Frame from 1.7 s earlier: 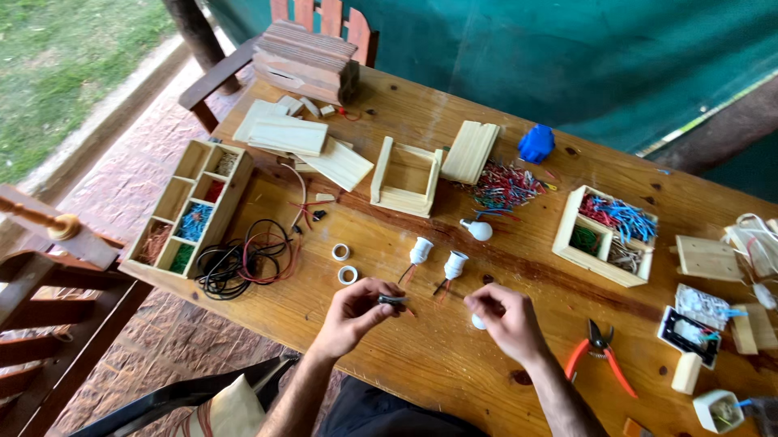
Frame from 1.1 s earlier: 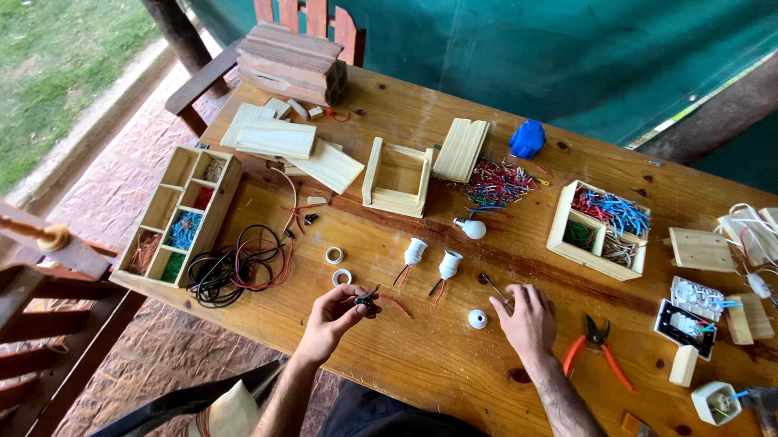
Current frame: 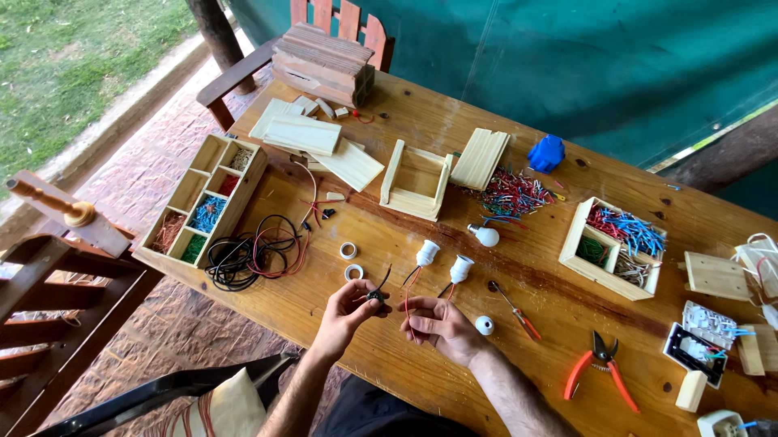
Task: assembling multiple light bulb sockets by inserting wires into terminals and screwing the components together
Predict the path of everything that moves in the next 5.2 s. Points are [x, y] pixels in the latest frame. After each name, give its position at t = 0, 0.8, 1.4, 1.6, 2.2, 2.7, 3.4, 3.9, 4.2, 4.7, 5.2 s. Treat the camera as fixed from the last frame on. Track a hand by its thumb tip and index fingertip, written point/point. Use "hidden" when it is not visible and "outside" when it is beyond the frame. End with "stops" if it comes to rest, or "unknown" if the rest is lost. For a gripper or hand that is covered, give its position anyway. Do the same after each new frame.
black socket core with black wire: [377, 296] [394, 303] [401, 311] [401, 313] [399, 315] [400, 315] [400, 313] [395, 315] [395, 315] [376, 326] [381, 327]
short red wire: [408, 316] [433, 290] [436, 321] [435, 323] [451, 320] [448, 321] [442, 323] [430, 325] [437, 323] [446, 319] [452, 322]
left hand: [378, 300]/[376, 293] [396, 310]/[396, 300] [414, 317]/[408, 308] [414, 321]/[407, 310] [414, 324]/[408, 310] [415, 323]/[407, 309] [415, 322]/[408, 309] [412, 326]/[405, 312] [412, 324]/[404, 309] [406, 324]/[410, 312] [422, 324]/[415, 327]
right hand: [411, 321]/[401, 308] [427, 303]/[432, 297] [424, 323]/[431, 323] [424, 326]/[431, 326] [426, 322]/[429, 320] [427, 320]/[432, 316] [425, 321]/[427, 318] [419, 325]/[420, 325] [423, 323]/[420, 319] [437, 321]/[434, 319] [438, 325]/[437, 323]

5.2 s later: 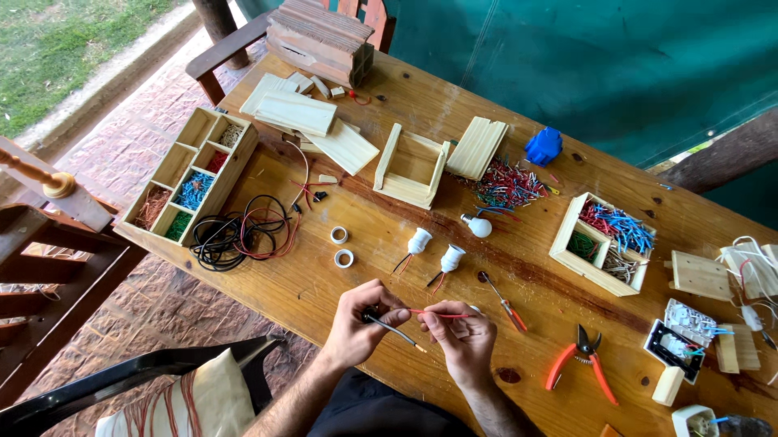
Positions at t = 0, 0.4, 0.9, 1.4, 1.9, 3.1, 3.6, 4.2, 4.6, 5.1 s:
black socket core with black wire: [370, 316] [385, 308] [375, 291] [391, 290] [406, 295] [398, 303] [394, 302] [383, 292] [392, 294] [385, 296]
short red wire: [444, 314] [466, 299] [426, 307] [425, 303] [425, 303] [425, 303] [425, 303] [425, 303] [421, 309] [437, 307]
red-handled screwdriver: [504, 303] [504, 303] [504, 303] [506, 297] [474, 304] [451, 315] [484, 299] [505, 289] [502, 299] [502, 299]
left hand: [412, 313]/[404, 316] [414, 306]/[410, 299] [385, 297]/[381, 296] [392, 303]/[401, 284] [412, 302]/[412, 291] [414, 310]/[415, 304] [408, 311]/[408, 303] [388, 301]/[388, 292] [395, 300]/[396, 293] [391, 304]/[383, 287]
right hand: [428, 315]/[426, 313] [444, 297]/[443, 297] [423, 303]/[434, 315] [492, 306]/[502, 298] [476, 313]/[466, 302] [448, 318]/[458, 334] [458, 314]/[462, 324] [487, 291]/[507, 284] [422, 309]/[419, 308] [437, 307]/[429, 303]

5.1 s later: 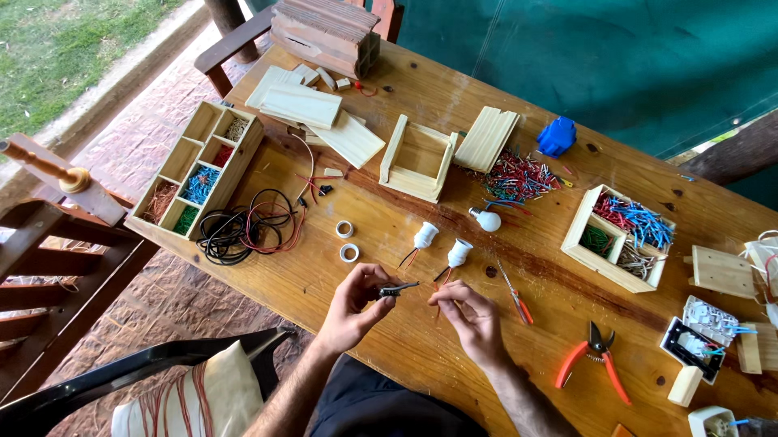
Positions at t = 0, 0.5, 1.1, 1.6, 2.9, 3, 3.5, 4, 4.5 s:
short red wire: [436, 303] [433, 333] [392, 335] [360, 335] [393, 319] [392, 318] [395, 291] [394, 293] [408, 313]
red-handled screwdriver: [514, 295] [514, 295] [514, 295] [514, 295] [514, 295] [514, 295] [515, 293] [487, 306] [455, 326]
left hand: [393, 298]/[385, 281] [401, 298]/[393, 291] [397, 302]/[390, 295] [391, 302]/[385, 294] [401, 303]/[402, 296] [397, 302]/[396, 295] [396, 295]/[396, 282] [389, 307]/[389, 290] [398, 318]/[400, 302]
right hand: [441, 302]/[432, 298] [436, 321]/[432, 314] [412, 325]/[411, 313] [395, 318]/[396, 312] [426, 310]/[429, 304] [452, 294]/[458, 287] [508, 302]/[517, 288] [487, 314]/[485, 300] [459, 336]/[459, 322]

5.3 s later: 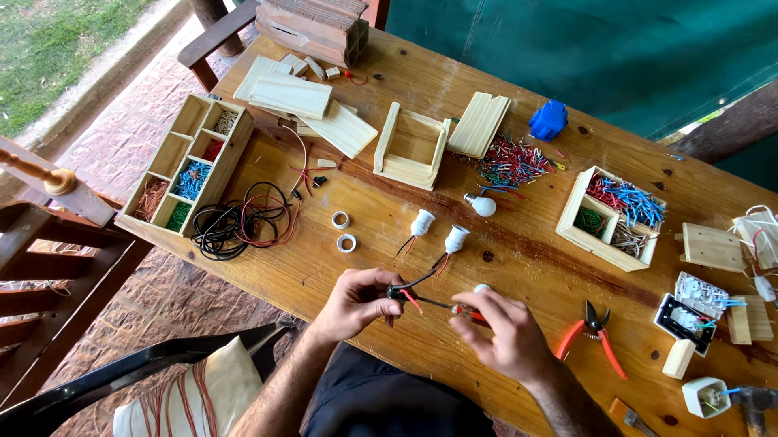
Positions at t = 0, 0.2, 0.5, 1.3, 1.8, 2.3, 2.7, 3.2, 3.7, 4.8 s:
short red wire: [412, 300] [408, 301] [416, 308] [422, 304] [426, 305] [427, 309] [423, 305] [419, 308] [419, 311] [421, 300]
red-handled screwdriver: [456, 310] [465, 304] [457, 315] [454, 326] [448, 327] [460, 333] [457, 329] [446, 329] [455, 334] [447, 331]
right hand: [452, 322]/[454, 303] [452, 322]/[458, 306] [447, 323]/[461, 315] [445, 326]/[457, 318] [450, 324]/[455, 326] [443, 334]/[458, 322] [443, 331]/[455, 317] [448, 325]/[449, 326] [434, 334]/[451, 328] [443, 316]/[425, 306]

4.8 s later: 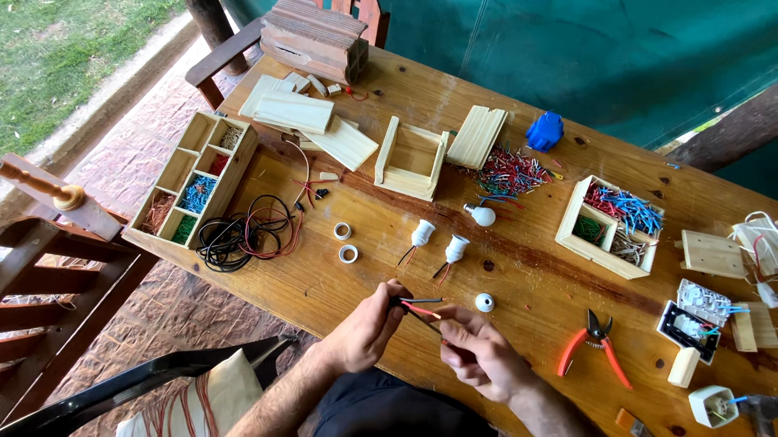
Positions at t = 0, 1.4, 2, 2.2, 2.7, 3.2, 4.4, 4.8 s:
black socket core with black wire: [396, 302] [402, 295] [393, 294] [386, 288] [391, 285] [391, 278] [398, 287] [401, 294]
short red wire: [421, 310] [427, 312] [416, 301] [406, 294] [414, 308] [415, 276] [424, 285] [430, 299]
red-handled screwdriver: [442, 336] [450, 326] [429, 325] [419, 320] [438, 313] [420, 310] [434, 322] [437, 328]
left hand: [401, 307]/[408, 305] [407, 301]/[412, 301] [394, 298]/[399, 301] [385, 293]/[392, 293] [382, 273]/[402, 289] [379, 265]/[402, 277] [397, 287]/[404, 291] [402, 293]/[408, 296]
right hand: [443, 326]/[426, 316] [436, 334]/[440, 319] [428, 327]/[431, 330] [422, 317]/[422, 311] [413, 320]/[426, 313] [416, 322]/[426, 312] [436, 326]/[445, 334] [447, 326]/[443, 327]

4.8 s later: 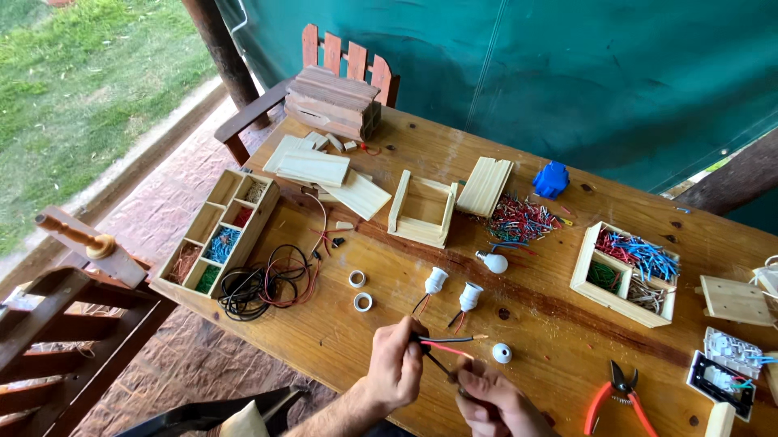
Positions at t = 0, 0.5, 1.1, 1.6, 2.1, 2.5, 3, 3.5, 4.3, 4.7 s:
black socket core with black wire: [417, 342] [428, 327] [431, 339] [434, 351] [435, 360] [446, 360] [422, 337] [419, 329] [405, 319] [411, 336]
short red wire: [446, 348] [463, 334] [452, 323] [458, 335] [467, 348] [480, 347] [424, 326] [415, 309] [403, 297] [422, 309]
red-handled screwdriver: [453, 378] [475, 368] [472, 367] [506, 349] [498, 332] [518, 336] [513, 307] [524, 319] stops
white domed socket cap: [501, 353] [501, 353] [501, 353] [501, 353] [501, 353] [501, 353] [501, 353] [501, 353] [500, 356] [488, 332]
left hand: [418, 342]/[424, 345] [420, 329]/[448, 310] [439, 352]/[430, 332] [457, 364]/[447, 346] [456, 376]/[452, 357] [467, 376]/[462, 359] [424, 341]/[430, 327] [427, 343]/[423, 319] [409, 316]/[422, 323] [424, 329]/[427, 341]
right hand: [464, 376]/[460, 376] [483, 376]/[480, 375] [479, 377]/[477, 379] [474, 354]/[477, 338] [477, 346]/[472, 343] [491, 348]/[488, 340] [513, 311]/[507, 317] [515, 325]/[524, 319] [486, 359]/[497, 346] [482, 343]/[485, 322]

